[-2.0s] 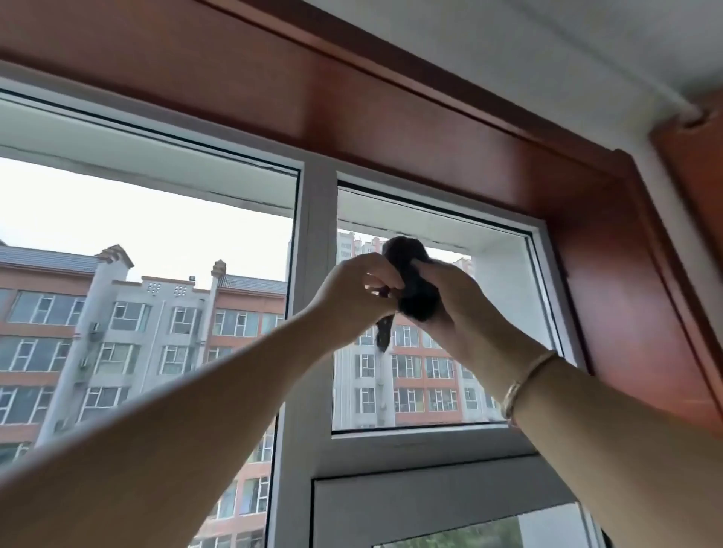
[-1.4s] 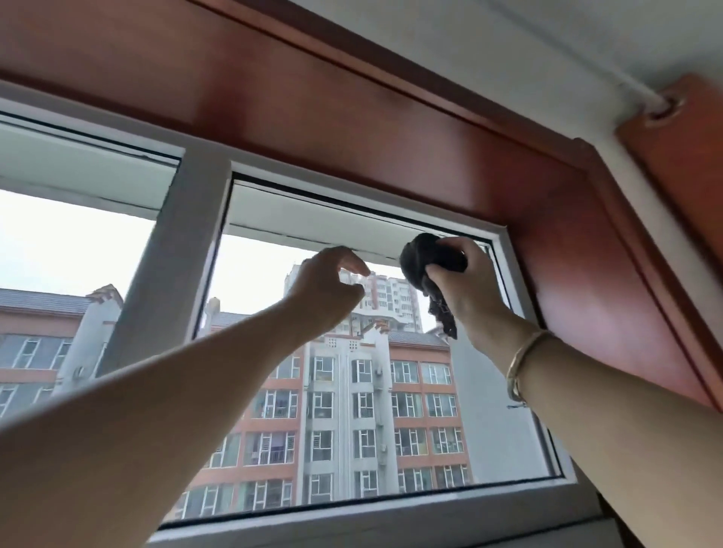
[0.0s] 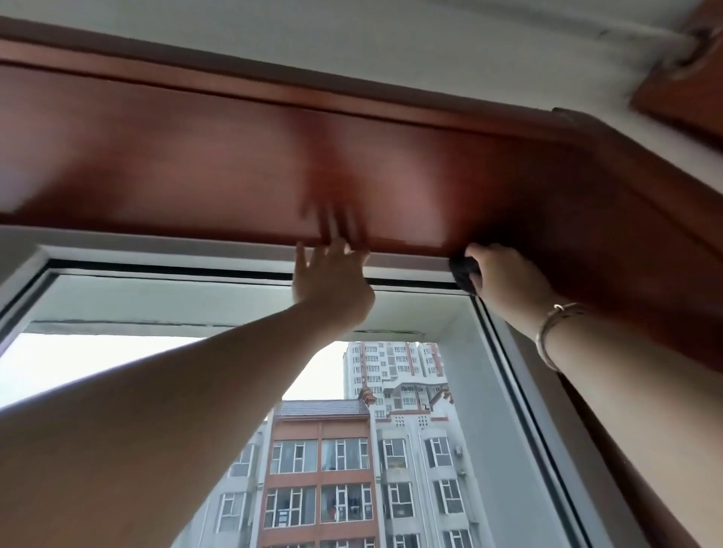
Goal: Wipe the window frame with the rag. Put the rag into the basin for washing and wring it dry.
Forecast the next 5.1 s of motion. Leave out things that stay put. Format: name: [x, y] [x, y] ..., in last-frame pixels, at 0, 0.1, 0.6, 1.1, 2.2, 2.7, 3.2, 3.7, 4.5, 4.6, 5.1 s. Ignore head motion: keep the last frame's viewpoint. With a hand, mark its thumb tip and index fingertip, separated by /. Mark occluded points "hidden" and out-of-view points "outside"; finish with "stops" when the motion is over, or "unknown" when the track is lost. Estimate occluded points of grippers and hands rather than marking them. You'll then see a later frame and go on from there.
dark gray rag: [464, 271] [465, 273] [490, 333] outside hidden hidden hidden hidden hidden hidden hidden
left hand: [352, 280]/[367, 237] [372, 287]/[384, 246] [409, 333]/[414, 277] outside unknown
right hand: [479, 272]/[471, 262] [468, 277]/[469, 261] [517, 332]/[498, 315] outside unknown

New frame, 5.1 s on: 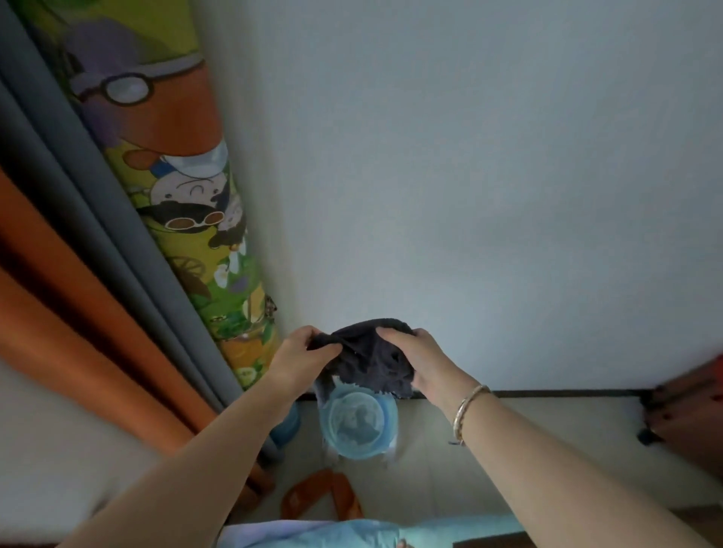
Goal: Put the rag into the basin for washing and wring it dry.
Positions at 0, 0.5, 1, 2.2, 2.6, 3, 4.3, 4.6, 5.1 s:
dark gray rag: [367, 357] [382, 338] [359, 374] [360, 387] [356, 400] [352, 412] [356, 421] stops
left hand: [340, 345]/[333, 348] [367, 330]/[366, 323] [343, 353]/[344, 364] [360, 385]/[360, 386] [354, 401]/[351, 389] [346, 410]/[346, 405] [349, 426]/[348, 422] [347, 418]/[341, 411] [346, 417]/[348, 413]
right hand: [371, 328]/[382, 338] [381, 320]/[392, 325] [359, 359]/[359, 363] [368, 367]/[363, 370] [354, 395]/[362, 391] [370, 407]/[364, 405] [364, 415]/[367, 413] [373, 415]/[373, 408] [361, 413]/[364, 416]

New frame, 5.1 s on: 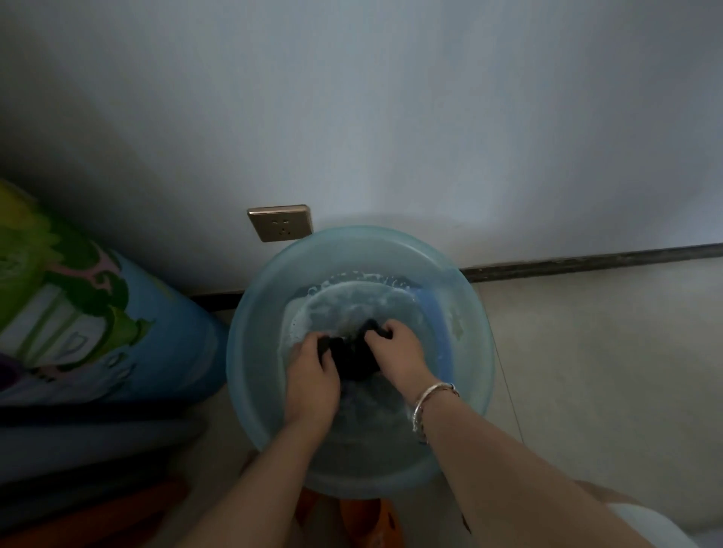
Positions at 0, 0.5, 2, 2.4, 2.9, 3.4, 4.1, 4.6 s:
dark gray rag: [354, 354] [364, 346] [336, 367] [354, 334] [323, 342] [360, 349] [340, 367] [344, 348]
left hand: [325, 348]/[329, 337] [336, 352]/[340, 338] [331, 327]/[356, 336] [325, 327]/[311, 338] [324, 338]/[342, 350] [341, 340]/[337, 338] [346, 328]/[365, 346] [324, 345]/[321, 336]
right hand: [367, 334]/[379, 342] [398, 328]/[398, 313] [320, 332]/[330, 361] [390, 300]/[405, 291] [310, 326]/[330, 357] [383, 316]/[397, 296] [332, 317]/[336, 340] [365, 325]/[378, 319]

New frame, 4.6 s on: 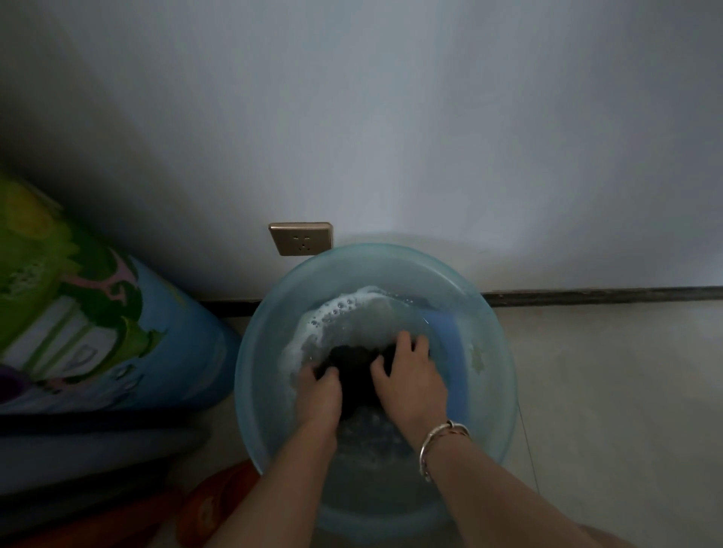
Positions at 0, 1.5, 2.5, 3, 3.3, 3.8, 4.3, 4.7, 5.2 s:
dark gray rag: [357, 373] [358, 370] [371, 383] [375, 368] [348, 350] [383, 362] [402, 332] [413, 346] [388, 353]
left hand: [337, 368]/[333, 358] [361, 341]/[375, 356] [370, 361]/[369, 357] [353, 347]/[348, 335] [340, 334]/[364, 349] [363, 385]/[366, 314] [395, 341]/[388, 330] [420, 363]/[414, 345] [372, 344]/[370, 318]
right hand: [381, 351]/[395, 345] [356, 331]/[351, 358] [380, 365]/[388, 379] [381, 362]/[383, 350] [334, 332]/[344, 370] [408, 350]/[420, 336] [429, 317]/[431, 326] [415, 313]/[380, 331] [376, 340]/[378, 312]

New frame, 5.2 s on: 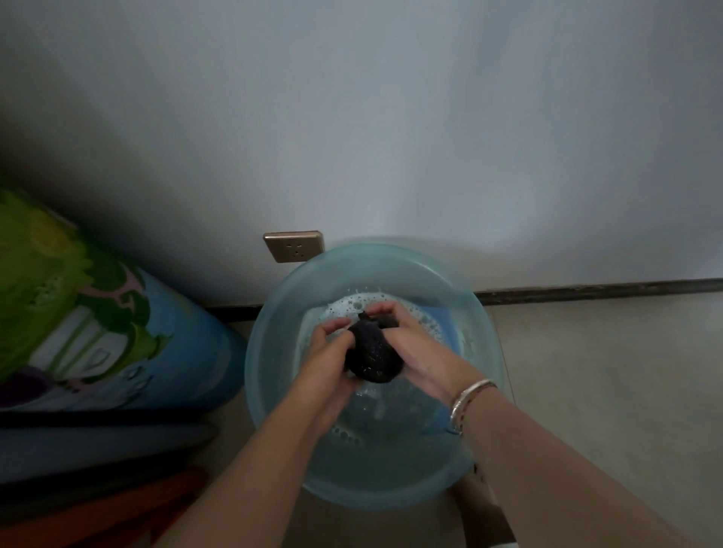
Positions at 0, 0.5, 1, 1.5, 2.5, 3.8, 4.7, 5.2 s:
dark gray rag: [373, 350] [366, 353] [377, 354] [384, 353] [385, 361] [381, 365] [378, 340] [378, 335]
left hand: [358, 343]/[356, 319] [353, 339]/[365, 322] [365, 342]/[376, 323] [372, 341]/[382, 324] [378, 353]/[372, 351] [371, 375]/[369, 375] [372, 335]/[369, 335] [397, 359]/[387, 353]
right hand: [362, 339]/[364, 313] [367, 336]/[364, 321] [365, 367]/[353, 349] [372, 347]/[361, 355] [391, 390]/[394, 381] [389, 376]/[388, 374] [387, 333]/[380, 334] [408, 343]/[395, 324]

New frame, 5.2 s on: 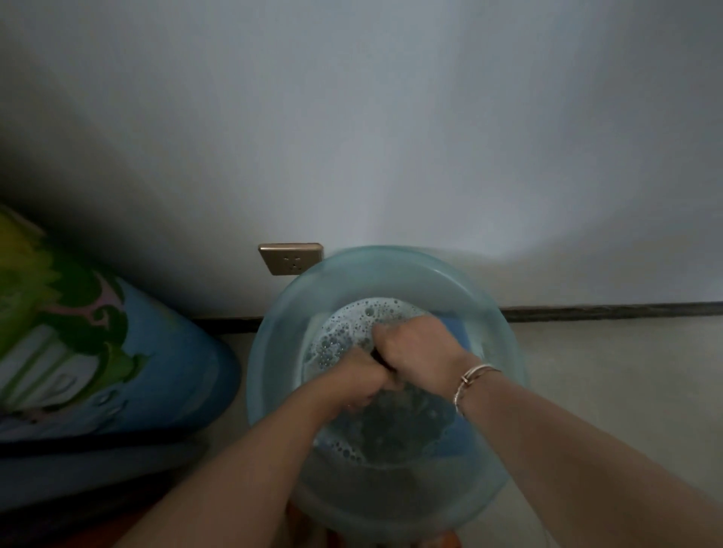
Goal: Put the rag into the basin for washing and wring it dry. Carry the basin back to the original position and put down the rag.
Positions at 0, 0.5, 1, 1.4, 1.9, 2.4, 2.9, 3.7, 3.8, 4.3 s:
dark gray rag: [382, 359] [386, 361] [373, 352] [334, 355] [294, 361] [296, 348] outside hidden hidden hidden
light blue plastic basin: [386, 391] [386, 391] [386, 391] [386, 391] [390, 393] [423, 400] hidden hidden hidden hidden
left hand: [402, 387]/[391, 381] [404, 390]/[392, 386] [405, 377]/[391, 345] [358, 362]/[340, 354] [325, 363]/[302, 352] [324, 344]/[298, 343] unknown
right hand: [414, 368]/[401, 348] [422, 386]/[406, 359] [399, 362]/[378, 340] [422, 373]/[419, 334] [506, 365]/[514, 352] [563, 340]/[578, 345] outside unknown

